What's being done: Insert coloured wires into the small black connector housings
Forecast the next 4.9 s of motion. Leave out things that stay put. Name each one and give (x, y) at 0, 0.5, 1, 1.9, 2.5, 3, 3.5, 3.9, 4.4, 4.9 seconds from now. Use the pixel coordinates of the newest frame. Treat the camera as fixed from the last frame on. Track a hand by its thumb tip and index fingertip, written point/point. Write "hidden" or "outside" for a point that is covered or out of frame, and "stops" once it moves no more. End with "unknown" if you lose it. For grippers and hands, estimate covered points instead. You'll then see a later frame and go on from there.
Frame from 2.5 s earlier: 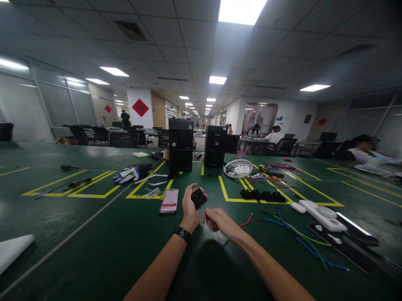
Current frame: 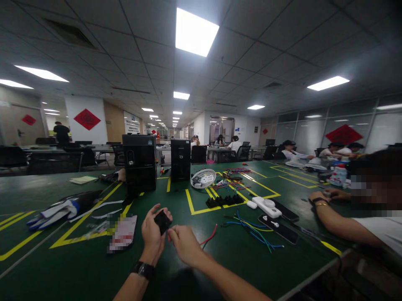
black connector housing: (163, 222) (170, 224) (170, 219) (169, 211) stops
black connector housing: (211, 202) (211, 202) (211, 202) (213, 201) (190, 212) (173, 227) (173, 230) (169, 228) (161, 224) (162, 224)
red wire: (210, 237) hidden hidden (7, 295) stops
long blue wire: (252, 232) (252, 232) (252, 232) (252, 232) (252, 232) (252, 229) (247, 223) (244, 222) (200, 244) (206, 239)
left hand: (158, 212)/(157, 206) (161, 212)/(164, 210) unknown
right hand: (169, 228)/(165, 242) (156, 192)/(154, 201) unknown

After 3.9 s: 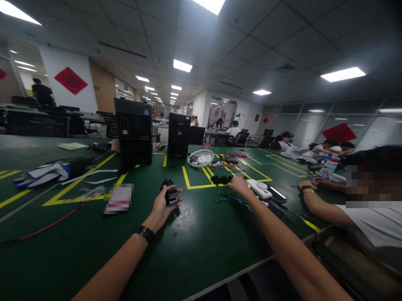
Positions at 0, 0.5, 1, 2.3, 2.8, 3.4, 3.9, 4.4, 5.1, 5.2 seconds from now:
black connector housing: (171, 197) (165, 193) (166, 193) (165, 191) (169, 197) (172, 200) (177, 190) (176, 183) stops
black connector housing: (215, 180) (215, 180) (215, 180) (215, 180) (215, 180) (215, 180) (215, 180) (215, 180) (199, 186) (196, 189)
long blue wire: (242, 201) (204, 213) (210, 209) (216, 216) (150, 204) (16, 270) (58, 235) stops
left hand: (170, 186)/(177, 186) (162, 183)/(170, 181) (164, 182)/(172, 180) (163, 183)/(171, 183) (165, 185)/(171, 186) (168, 187)/(173, 187) (163, 186)/(167, 187) (159, 187)/(159, 186) (174, 189)/(175, 187) (177, 189)/(177, 188)
right hand: (232, 185)/(233, 184) (186, 186)/(185, 195) (172, 195)/(174, 205) (173, 206)/(170, 214) (153, 154)/(145, 159) (95, 190)/(89, 190) (179, 196)/(175, 183) (176, 187)/(174, 174) (200, 186)/(196, 183) (197, 188)/(195, 184)

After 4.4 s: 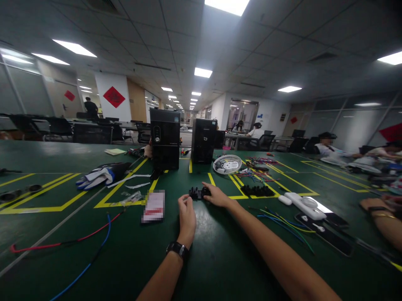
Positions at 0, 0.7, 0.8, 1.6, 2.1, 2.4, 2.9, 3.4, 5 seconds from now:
black connector housing: (247, 191) (229, 197) (226, 201) (207, 214) (202, 217) (202, 211) (194, 205) (201, 207) (195, 207)
long green wire: (292, 230) (292, 230) (292, 230) (292, 225) (290, 219) (275, 217) (240, 229) (246, 235) (240, 227)
left hand: (189, 198)/(189, 196) (206, 201)/(205, 198) (209, 202)/(208, 199) (204, 200)/(208, 201) (200, 200)/(206, 200) (196, 198)/(203, 196) (190, 196)/(200, 193) (197, 197)/(205, 196) (186, 195)/(196, 194)
right hand: (204, 197)/(202, 182) (230, 198)/(226, 194) (228, 200)/(225, 195) (263, 210)/(259, 206) (268, 192)/(264, 191) (254, 188)/(248, 186) (205, 208)/(206, 218) (202, 212)/(206, 223) (208, 219)/(213, 227)

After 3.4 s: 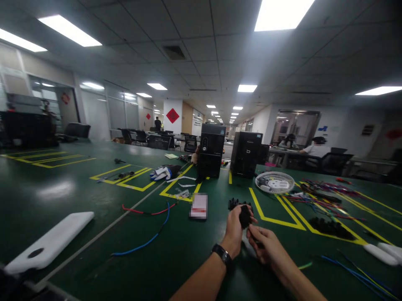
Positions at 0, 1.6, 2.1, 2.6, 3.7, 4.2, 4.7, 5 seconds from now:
black connector housing: (245, 217) (237, 215) (262, 239) (260, 236) (261, 212) stops
black connector housing: (320, 225) (320, 225) (320, 225) (320, 225) (320, 225) (296, 223) (246, 236) (250, 239)
long green wire: (303, 267) (295, 252) (155, 209) hidden hidden hidden hidden hidden
short blue wire: hidden hidden hidden hidden hidden hidden (385, 287) (348, 268)
left hand: (240, 205)/(249, 207) (229, 202)/(238, 204) (254, 221)/(264, 227) (248, 218)/(254, 224) unknown
right hand: (246, 223)/(248, 236) (252, 231)/(257, 243) (165, 181)/(157, 190) (255, 246)/(252, 220) (262, 209)/(263, 197) (295, 222)/(295, 211) (267, 241)/(267, 239) (351, 258)/(344, 257)

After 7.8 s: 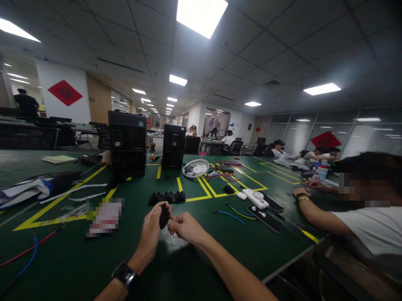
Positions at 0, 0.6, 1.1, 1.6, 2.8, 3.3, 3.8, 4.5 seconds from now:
black connector housing: (164, 217) (142, 213) (137, 211) (155, 222) (189, 196) stops
black connector housing: (229, 189) (229, 189) (229, 189) (229, 189) (228, 189) (174, 215) (169, 217) (148, 214)
short blue wire: (172, 219) (154, 218) (152, 209) (32, 278) stops
short green wire: (241, 214) (241, 214) (241, 214) (241, 214) (241, 214) (241, 214) (243, 216) (168, 211)
left hand: (164, 208)/(169, 206) (140, 201)/(149, 202) (122, 200)/(131, 201) (152, 208)/(158, 206) (173, 211)/(173, 207) (169, 207)/(174, 206) (164, 209)/(174, 208) (146, 202)/(156, 202)
right hand: (169, 224)/(171, 235) (156, 218)/(157, 233) (131, 211)/(129, 230) (146, 237)/(143, 212) (222, 188)/(222, 184) (174, 208)/(174, 196) (231, 211)/(231, 209) (173, 210)/(175, 214)

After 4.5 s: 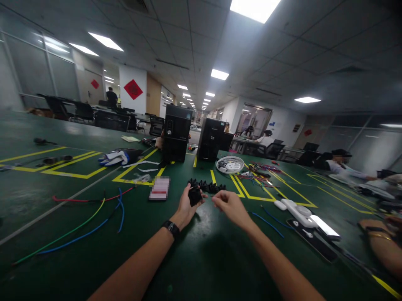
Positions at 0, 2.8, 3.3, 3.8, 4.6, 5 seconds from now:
black connector housing: (193, 183) (193, 183) (193, 183) (200, 185) (207, 186) (207, 186)
black connector housing: (202, 186) (202, 186) (202, 186) (208, 187) (212, 187) (212, 187)
black connector housing: (195, 196) (206, 204) (227, 199) (240, 190) (235, 187) (236, 187)
short green wire: (212, 198) (130, 204) (114, 209) stops
left hand: (191, 185)/(199, 187) (201, 191)/(205, 196) (204, 194)/(205, 193) (202, 190)/(203, 177) (209, 191)/(208, 183) (209, 191)/(209, 183)
right hand: (214, 198)/(215, 203) (154, 179)/(150, 184) (225, 211)/(221, 192) (237, 197)/(231, 186) (227, 194)/(226, 186) (227, 195)/(226, 186)

